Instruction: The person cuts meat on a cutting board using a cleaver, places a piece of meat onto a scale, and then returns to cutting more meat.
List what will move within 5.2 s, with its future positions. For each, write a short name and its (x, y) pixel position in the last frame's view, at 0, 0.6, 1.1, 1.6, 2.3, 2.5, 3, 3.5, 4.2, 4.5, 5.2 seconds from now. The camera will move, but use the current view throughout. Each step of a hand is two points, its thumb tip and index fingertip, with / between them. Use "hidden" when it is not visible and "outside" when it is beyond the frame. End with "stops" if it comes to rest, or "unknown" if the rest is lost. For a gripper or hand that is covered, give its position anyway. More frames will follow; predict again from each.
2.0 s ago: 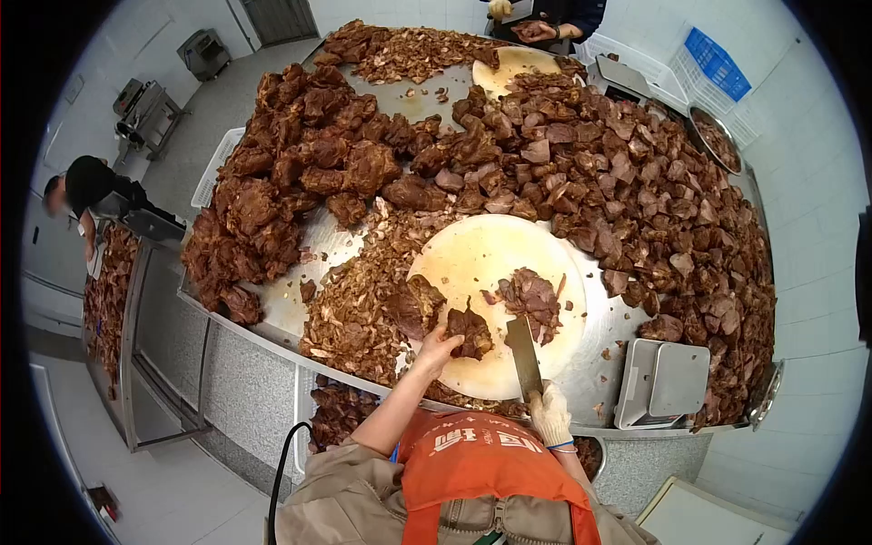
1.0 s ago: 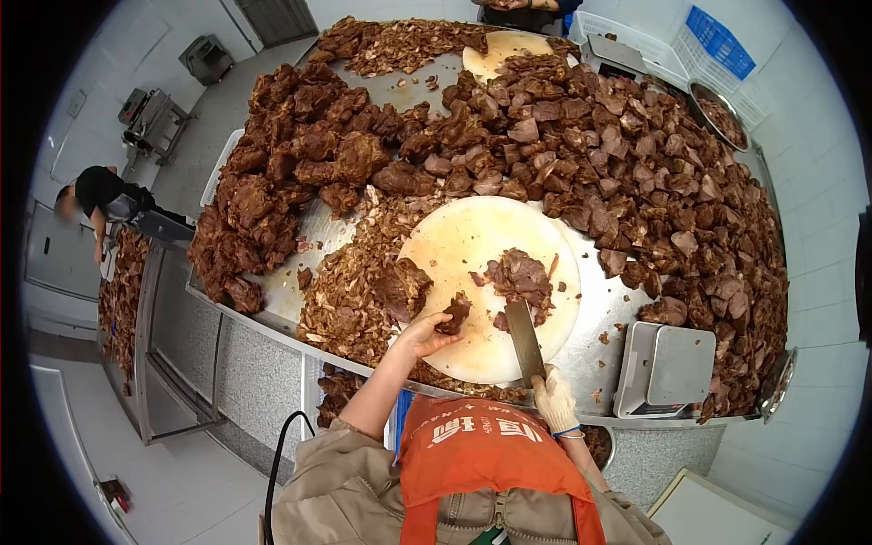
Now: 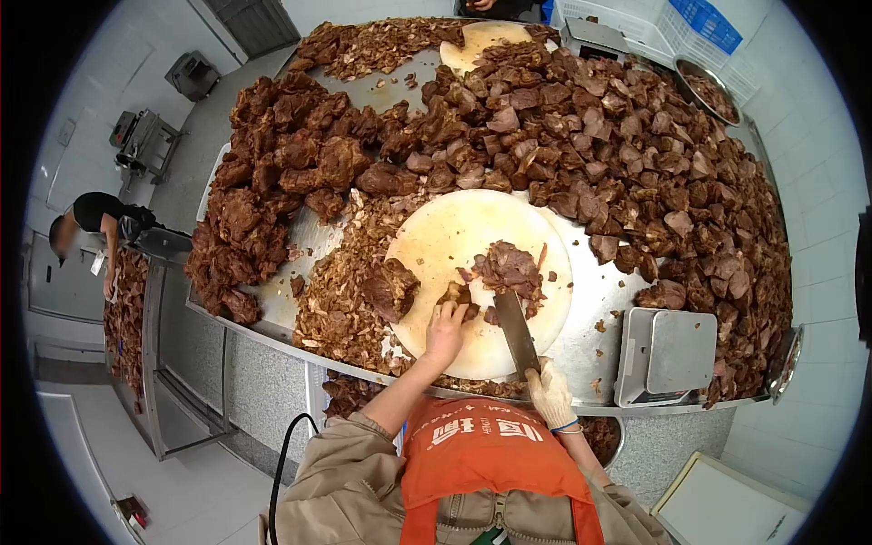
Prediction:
steel cleaver: (516, 334) (519, 333) (485, 334) (464, 305) (467, 310) (473, 317) (499, 340) (497, 344) (533, 379) (540, 379) (549, 370)
dark brown meat piece with thin tail: (458, 301) (457, 313) (455, 313) (459, 314) (459, 313) (459, 312) (444, 329) (626, 340) (682, 357) (682, 357) (564, 192)
left hand: (463, 322)/(462, 303) (457, 314)/(454, 290) (450, 310)/(448, 300) (449, 310)/(444, 299) (445, 312)/(441, 302) (443, 311)/(440, 302) (431, 334)/(432, 318) (616, 327)/(613, 322) (660, 314)/(664, 303) (672, 348)/(685, 317) (565, 215)/(561, 187)
right hand: (532, 371)/(533, 365) (531, 371)/(530, 365) (505, 371)/(510, 365) (495, 340)/(496, 330) (505, 341)/(505, 336) (513, 345)/(510, 338) (529, 371)/(531, 366) (535, 383)/(530, 375) (548, 391)/(546, 385) (552, 394)/(551, 386) (571, 398)/(572, 396)

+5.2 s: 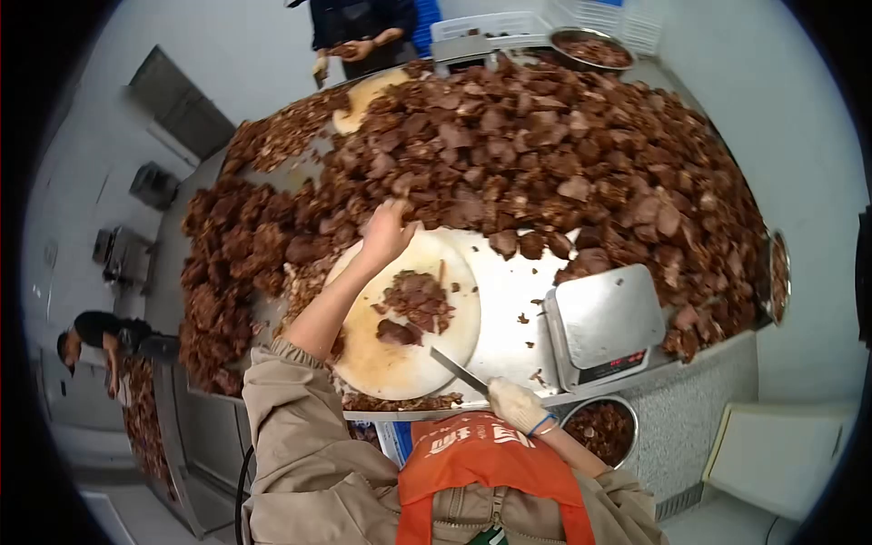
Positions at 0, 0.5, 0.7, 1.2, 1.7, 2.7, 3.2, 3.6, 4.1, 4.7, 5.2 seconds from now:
steel cleaver: (461, 372) (452, 380) (464, 383) (459, 379) (466, 384) (447, 366) (437, 358) (418, 357) (360, 318) (387, 321) (399, 339)
small pinkish-brown meat piece: (395, 332) (396, 317) (547, 302) (606, 322) (606, 322) (627, 458) hidden hidden hidden hidden hidden
large brown meat chunk: (335, 343) (335, 343) (335, 343) (335, 343) (335, 343) (328, 339) (325, 337) (340, 331) (363, 363) (355, 353) (366, 366)
left hand: (416, 230)/(407, 207) (399, 323)/(404, 315) (534, 319)/(538, 287) (547, 297)/(544, 266) (565, 309)/(565, 279) (631, 444)/(619, 428) (304, 327)/(291, 330) (346, 346)/(321, 327) (337, 363)/(358, 354) (343, 362)/(333, 347) (345, 357)/(344, 354)
right hand: (493, 395)/(495, 392) (488, 396)/(490, 394) (490, 398)/(493, 396) (491, 400)/(493, 396) (492, 402)/(494, 396) (446, 413)/(440, 421) (460, 389)/(469, 386) (442, 391)/(451, 388) (358, 371)/(373, 346) (404, 357)/(407, 340) (420, 367)/(419, 356)

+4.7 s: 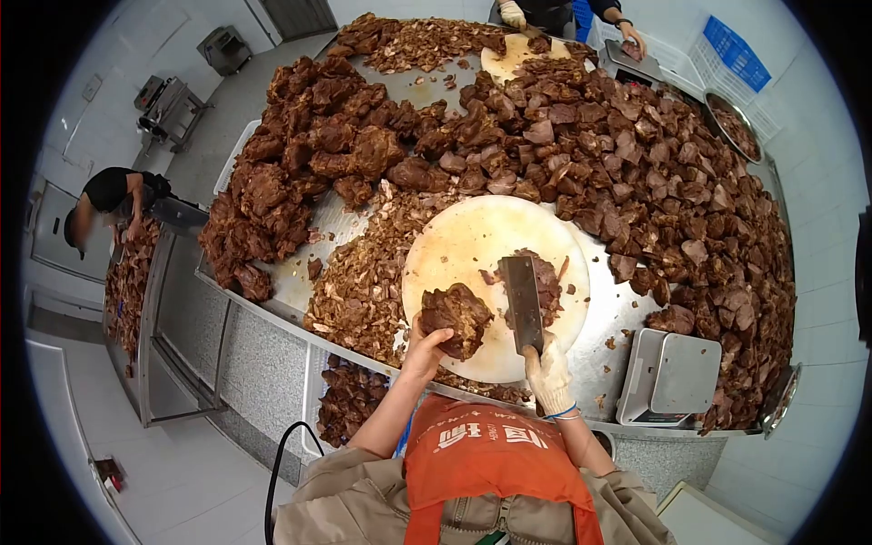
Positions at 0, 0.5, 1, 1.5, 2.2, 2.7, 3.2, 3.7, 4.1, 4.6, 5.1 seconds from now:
steel cleaver: (523, 305) (511, 323) (485, 315) (473, 344) (466, 322) (467, 317) (485, 326) (461, 287) (487, 303) (485, 297) (459, 277)
large brown meat chunk: (456, 320) (443, 329) (470, 357) (453, 326) (461, 314) (463, 307) (463, 309) (441, 304) (440, 310) (423, 273) (434, 296)
left hand: (454, 331)/(434, 304) (435, 316)/(423, 308) (464, 359)/(469, 336) (452, 347)/(436, 325) (458, 325)/(441, 310) (462, 319)/(443, 303) (460, 316)/(447, 301) (418, 297)/(415, 289) (442, 313)/(430, 285) (417, 287)/(407, 270) (437, 308)/(413, 294)
right hand: (529, 351)/(537, 334) (524, 361)/(527, 348) (503, 357)/(503, 343) (502, 385)/(500, 364) (507, 369)/(502, 355) (498, 361)/(498, 350) (526, 364)/(521, 349) (495, 326)/(492, 313) (510, 341)/(514, 330) (513, 336)/(511, 321) (490, 310)/(486, 302)

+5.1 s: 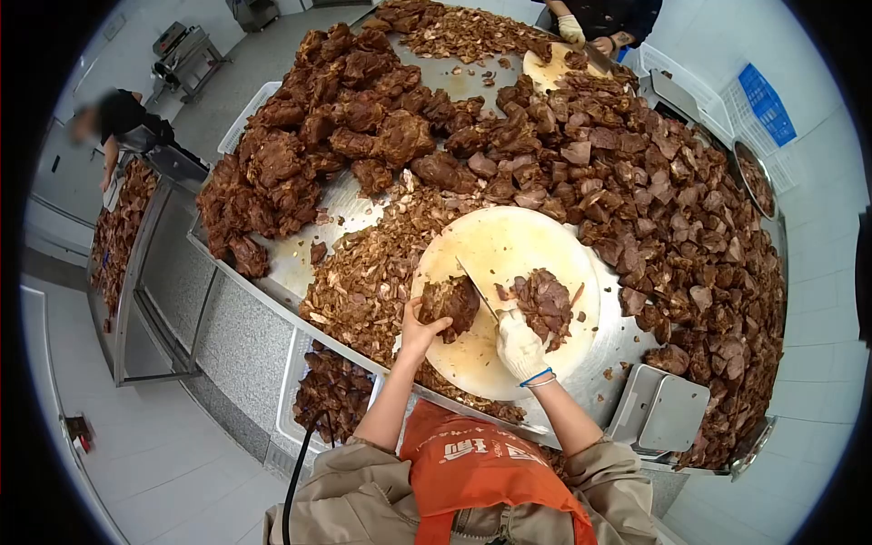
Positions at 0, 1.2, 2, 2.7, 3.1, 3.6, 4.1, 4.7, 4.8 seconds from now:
steel cleaver: (478, 292) (441, 330) (470, 289) (432, 312) (445, 309) (482, 330) (474, 353) stops
large brown meat chunk: (448, 307) (428, 316) (426, 314) (431, 311) (433, 312) (431, 313) (432, 328) (435, 317) (437, 315)
left hand: (448, 319)/(423, 299) (421, 313)/(394, 300) (425, 315)/(393, 298) (434, 325)/(396, 299) (437, 318)/(400, 289) (429, 323)/(411, 289) (428, 350)/(415, 304) (419, 332)/(419, 297) (423, 331)/(420, 296)
right hand: (505, 330)/(502, 321) (486, 367)/(478, 351) (502, 320)/(497, 308) (479, 347)/(478, 353) (486, 345)/(485, 337) (529, 357)/(523, 344) (528, 369)/(515, 351) (525, 359)/(510, 342) (523, 354)/(510, 337)

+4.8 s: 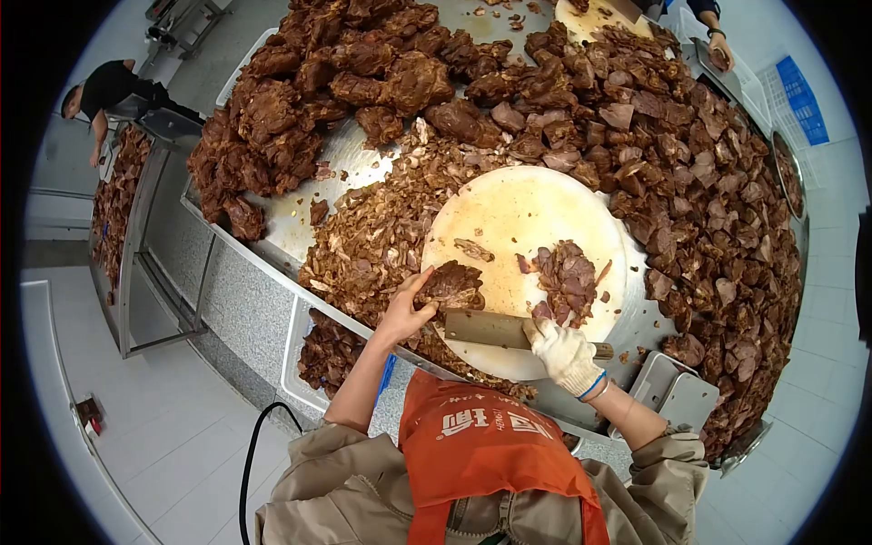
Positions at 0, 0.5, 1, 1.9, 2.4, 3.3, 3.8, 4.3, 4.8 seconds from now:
steel cleaver: (488, 330) (488, 320) (498, 327) (460, 325) (472, 343) (478, 319) (484, 274) (486, 298) (491, 295)
large brown meat chunk: (450, 289) (455, 282) (434, 299) (445, 326) (444, 333) (439, 326) (412, 333) (414, 318) (447, 299)
left hand: (434, 307)/(432, 267) (437, 300)/(427, 266) (437, 321)/(402, 296) (448, 335)/(431, 297) (449, 342)/(424, 315) (434, 322)/(414, 285) (404, 344)/(385, 308) (408, 331)/(373, 288) (441, 311)/(415, 311)
right hand: (543, 341)/(530, 321) (549, 339)/(540, 317) (521, 373)/(529, 356) (492, 375)/(492, 372) (510, 384)/(510, 365) (525, 362)/(521, 350) (522, 311)/(518, 301) (507, 347)/(510, 334) (509, 349)/(510, 341)

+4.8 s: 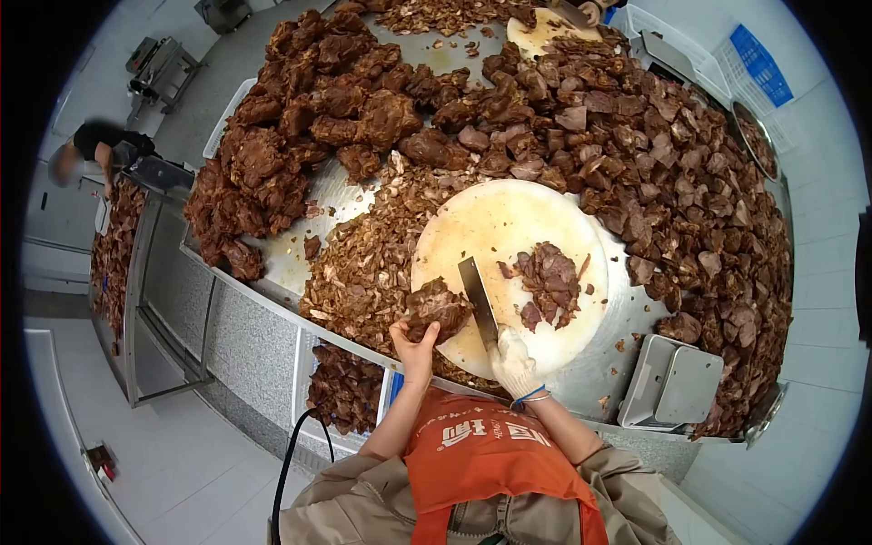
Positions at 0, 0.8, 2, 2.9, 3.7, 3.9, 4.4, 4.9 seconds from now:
steel cleaver: (478, 301) (435, 349) (410, 256) (461, 277) (405, 326) (419, 269) (369, 330) (375, 334)
large brown meat chunk: (437, 311) (443, 316) (379, 337) (412, 345) (366, 342) (360, 332) (353, 341) (354, 350)
left hand: (433, 322)/(410, 325) (437, 343)/(426, 325) (395, 370)/(374, 335) (412, 367)/(396, 320) (390, 343)/(352, 319) (369, 340)/(334, 318) (372, 341)/(332, 321) (380, 343)/(344, 321)
right hand: (502, 349)/(502, 341) (489, 371)/(471, 346) (413, 306)/(404, 294) (502, 341)/(496, 312) (465, 346)/(450, 320) (466, 306)/(452, 287) (429, 366)/(411, 342) (442, 357)/(427, 331)

